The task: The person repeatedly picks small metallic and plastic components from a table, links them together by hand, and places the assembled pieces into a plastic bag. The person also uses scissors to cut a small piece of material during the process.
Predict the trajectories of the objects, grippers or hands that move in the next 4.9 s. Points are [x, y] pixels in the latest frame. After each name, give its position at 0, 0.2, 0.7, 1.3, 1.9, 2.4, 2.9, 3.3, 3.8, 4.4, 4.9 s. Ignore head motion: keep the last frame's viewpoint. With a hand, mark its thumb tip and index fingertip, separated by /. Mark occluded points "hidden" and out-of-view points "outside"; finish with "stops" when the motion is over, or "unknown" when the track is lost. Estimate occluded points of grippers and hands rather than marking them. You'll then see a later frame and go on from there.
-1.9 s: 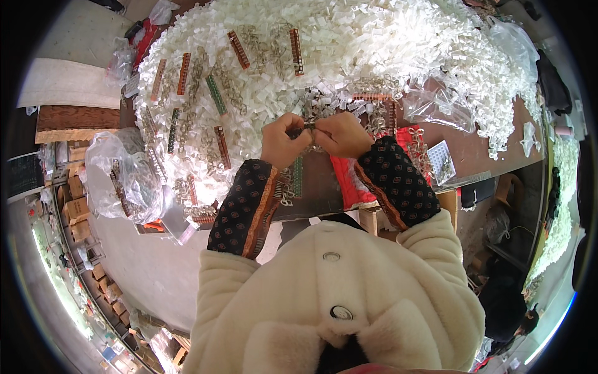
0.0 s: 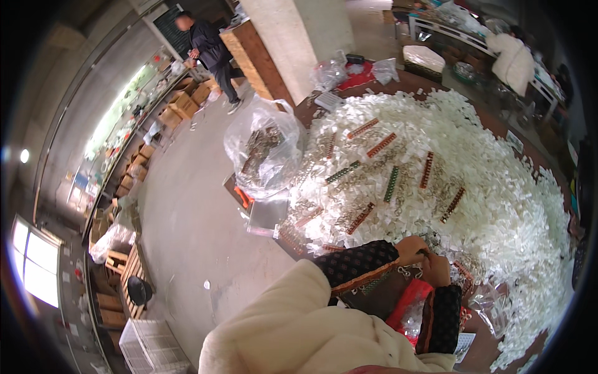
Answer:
green strip with metal key rings: [422, 261] [420, 261] [421, 262] [405, 256] [408, 259] [408, 254] [403, 254] [411, 256] [413, 256] stops
left hand: [421, 258]/[425, 251] [422, 257]/[425, 251] [422, 259]/[426, 255] [409, 250]/[415, 243] [411, 253]/[417, 254] [404, 247]/[420, 238] [408, 251]/[411, 245] [411, 251]/[419, 244] [413, 252]/[423, 246] stops
right hand: [425, 258]/[422, 255] [425, 257]/[426, 259] [423, 259]/[423, 255] [410, 259]/[411, 260] [409, 256]/[411, 256] [407, 256]/[410, 256] [408, 260]/[411, 260] [416, 256]/[417, 260] [419, 254]/[423, 252] [417, 259]/[419, 258] [416, 259]/[417, 263]

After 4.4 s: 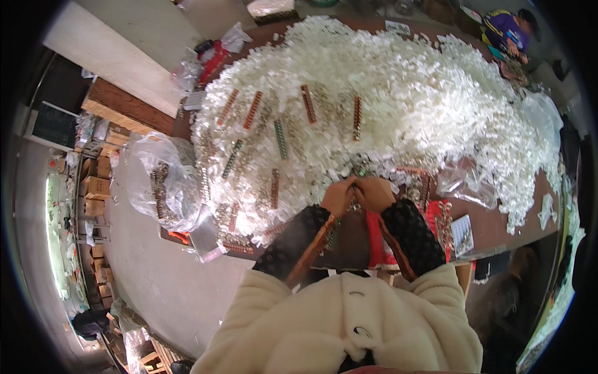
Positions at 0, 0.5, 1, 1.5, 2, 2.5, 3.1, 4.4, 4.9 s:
green strip with metal key rings: [354, 196] [354, 193] [353, 188] [340, 182] [353, 182] [345, 183] [352, 184] [354, 188] [357, 188]
left hand: [351, 189]/[356, 177] [350, 188]/[354, 176] [342, 184]/[349, 170] [330, 170]/[328, 166] [340, 170]/[338, 166] [337, 169]/[332, 165] [343, 181]/[342, 181] [342, 192]/[341, 195] [332, 256]/[336, 251]
right hand: [355, 189]/[358, 187] [355, 190]/[360, 192] [355, 182]/[362, 187] [337, 182]/[337, 183] [345, 182]/[346, 184] [345, 182]/[346, 184] [349, 185]/[354, 181] [356, 182]/[360, 183] [335, 237]/[344, 236]

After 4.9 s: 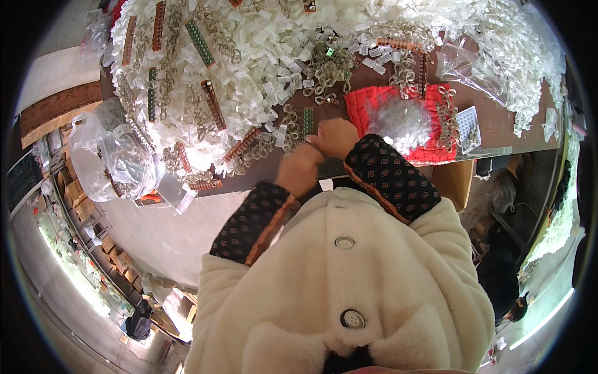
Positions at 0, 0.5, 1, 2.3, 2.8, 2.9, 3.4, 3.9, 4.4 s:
green strip with metal key rings: [303, 124] [296, 129] [312, 124] [319, 128] [294, 113] [298, 111] [311, 101] [311, 80] [310, 82]
left hand: [314, 166]/[318, 159] [283, 134]/[277, 120] [281, 119]/[271, 85] [317, 129]/[321, 114] [300, 113]/[295, 97] [304, 110]/[298, 95] [317, 98]/[316, 82] [312, 79]/[310, 64] [312, 79]/[310, 64]
right hand: [312, 140]/[323, 136] [303, 140]/[311, 133] [332, 137]/[336, 125] [333, 127]/[339, 122] [381, 156]/[386, 148] [371, 152]/[379, 144] [326, 99]/[338, 98] [320, 80]/[330, 82] [315, 78]/[321, 77]

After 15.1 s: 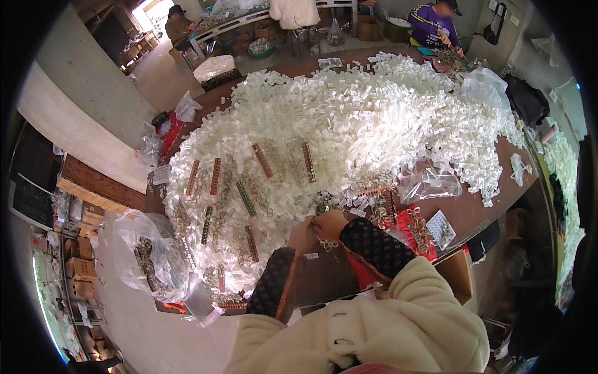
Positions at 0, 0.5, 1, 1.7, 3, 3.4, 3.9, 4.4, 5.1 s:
green strip with metal key rings: [319, 235] [316, 231] [317, 232] [315, 233] [329, 221] stops
dark strip with metal key rings: [418, 231] [418, 231] [418, 231] [418, 231] [434, 228] [362, 242] [331, 251] [328, 248] [315, 240]
left hand: [315, 229]/[315, 217] [306, 225]/[308, 209] [310, 228]/[311, 230] [311, 230]/[309, 232] [362, 266]/[367, 255] [352, 249]/[357, 223] [331, 252]/[330, 240] [330, 248]/[327, 238] [319, 239]/[316, 229]
right hand: [315, 228]/[319, 226] [315, 223]/[318, 222] [319, 228]/[323, 227] [317, 232]/[321, 231] [431, 234]/[434, 227] [363, 251]/[365, 232] [341, 249]/[343, 246] [338, 245]/[344, 242] [327, 238]/[332, 237]

